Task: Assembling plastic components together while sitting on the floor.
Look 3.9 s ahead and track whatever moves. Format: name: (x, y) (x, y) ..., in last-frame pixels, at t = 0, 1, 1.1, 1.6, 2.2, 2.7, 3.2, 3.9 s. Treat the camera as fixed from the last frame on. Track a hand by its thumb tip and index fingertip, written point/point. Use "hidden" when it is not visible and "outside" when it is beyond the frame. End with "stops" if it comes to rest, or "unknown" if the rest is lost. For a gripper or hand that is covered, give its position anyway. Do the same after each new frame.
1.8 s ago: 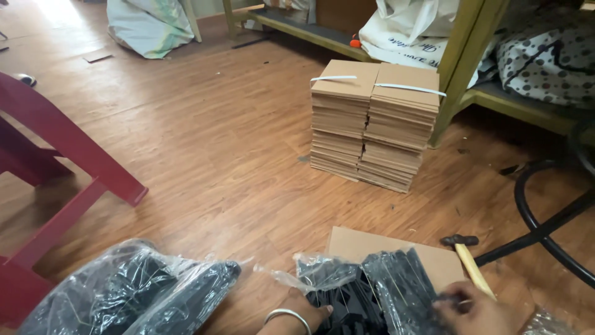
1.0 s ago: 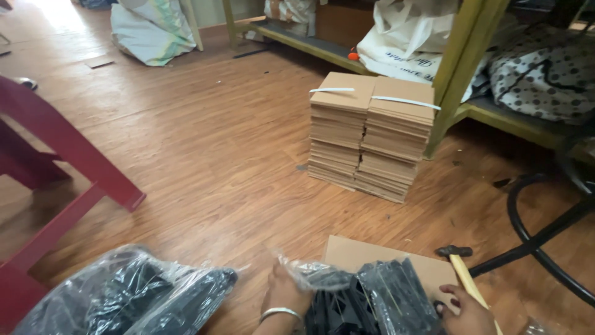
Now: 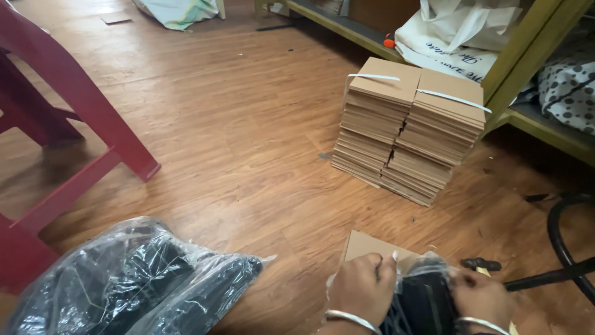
small clear plastic bag of black parts: (414, 293) (406, 307) (408, 311) (381, 304) (372, 309) (357, 278) (315, 263) (313, 273)
bundle of black plastic lattice pieces: hidden hidden hidden hidden outside (459, 308) stops
bundle of dark grey plastic strips: hidden hidden hidden hidden hidden (381, 263) (406, 247) (403, 260)
left hand: (384, 252)/(376, 272) (353, 238)/(358, 259) (354, 238)/(361, 260) (336, 227)/(328, 243) (298, 199)/(301, 221) (287, 192)/(293, 214) (253, 170)/(260, 189) (280, 183)/(286, 207)
right hand: (455, 275)/(461, 277) (384, 324)/(396, 297) (391, 319)/(392, 297) unknown

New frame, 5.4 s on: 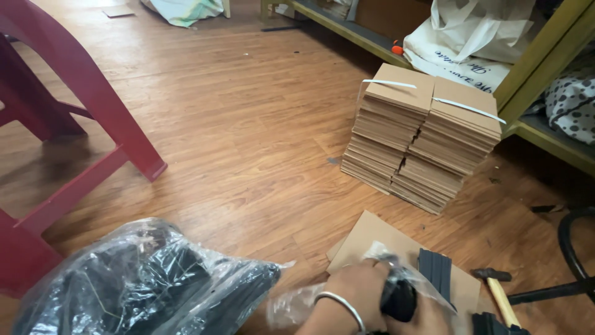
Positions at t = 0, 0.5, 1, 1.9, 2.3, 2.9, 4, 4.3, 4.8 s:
small clear plastic bag of black parts: (381, 296) (387, 299) (394, 311) (371, 302) (385, 319) (298, 268) (298, 280) (283, 282) (278, 286)
bundle of dark grey plastic strips: hidden hidden hidden (422, 325) (509, 292) (476, 287) stops
small bundle of black plastic pieces: hidden hidden hidden (388, 314) (493, 334) (433, 236) stops
banded bundle of black plastic pieces: hidden hidden hidden hidden hidden (330, 300) (443, 313) (449, 320) (449, 320)
banded bundle of black plastic pieces: hidden hidden hidden hidden hidden hidden (314, 272) (302, 275) (341, 291)
left hand: (379, 313)/(381, 275) (384, 297)/(382, 297) (379, 272)/(378, 268) (375, 254)/(367, 257) (368, 248)/(361, 252) (320, 219)/(320, 223) (300, 213)/(293, 220) (289, 226)/(283, 232) (283, 240)/(275, 240)

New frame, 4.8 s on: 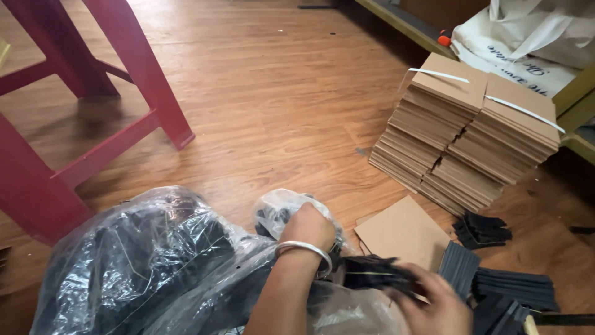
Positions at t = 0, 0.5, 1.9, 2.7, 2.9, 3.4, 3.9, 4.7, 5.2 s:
small clear plastic bag of black parts: (311, 261) (317, 263) (337, 251) (331, 260) (330, 260) (306, 233) (324, 249) (332, 249) (326, 255)
bundle of dark grey plastic strips: (458, 268) (458, 268) (458, 268) (458, 268) (458, 268) (458, 268) (458, 268) (458, 268) (477, 253)
banded bundle of black plastic pieces: (377, 274) (503, 292) (503, 292) (503, 292) (503, 292) (503, 292) (503, 292) (503, 292) hidden
banded bundle of black plastic pieces: hidden hidden hidden (496, 246) (491, 251) (489, 236) stops
banded bundle of black plastic pieces: hidden hidden hidden hidden hidden hidden (459, 242) (539, 236) (539, 236)
left hand: (321, 217)/(311, 215) (320, 213)/(309, 210) (320, 197)/(309, 199) (308, 195)/(300, 200) (306, 196)/(298, 201) (296, 188)/(289, 195) (316, 198)/(306, 203) (354, 232)/(322, 222) (346, 225)/(318, 223)
right hand: (387, 289)/(401, 262) (390, 261)/(389, 253) (316, 232)/(313, 214) (490, 282)/(500, 260) (477, 272)/(482, 238) (296, 222)/(295, 216) (492, 263)/(515, 247) (395, 287)/(389, 266) (474, 291)/(483, 270)

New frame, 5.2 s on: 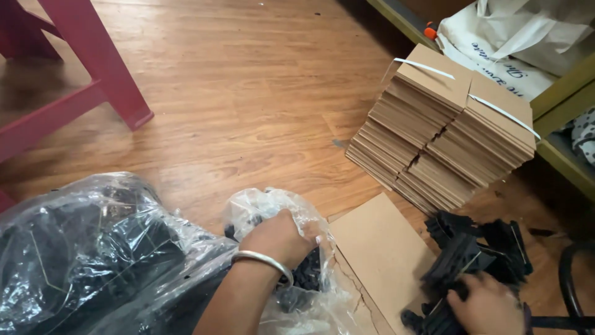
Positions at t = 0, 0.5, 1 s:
bundle of dark grey plastic strips: (451, 262) (425, 246) (425, 246)
right hand: (444, 301)/(454, 279) (431, 319)/(434, 307) (412, 325)/(424, 299)

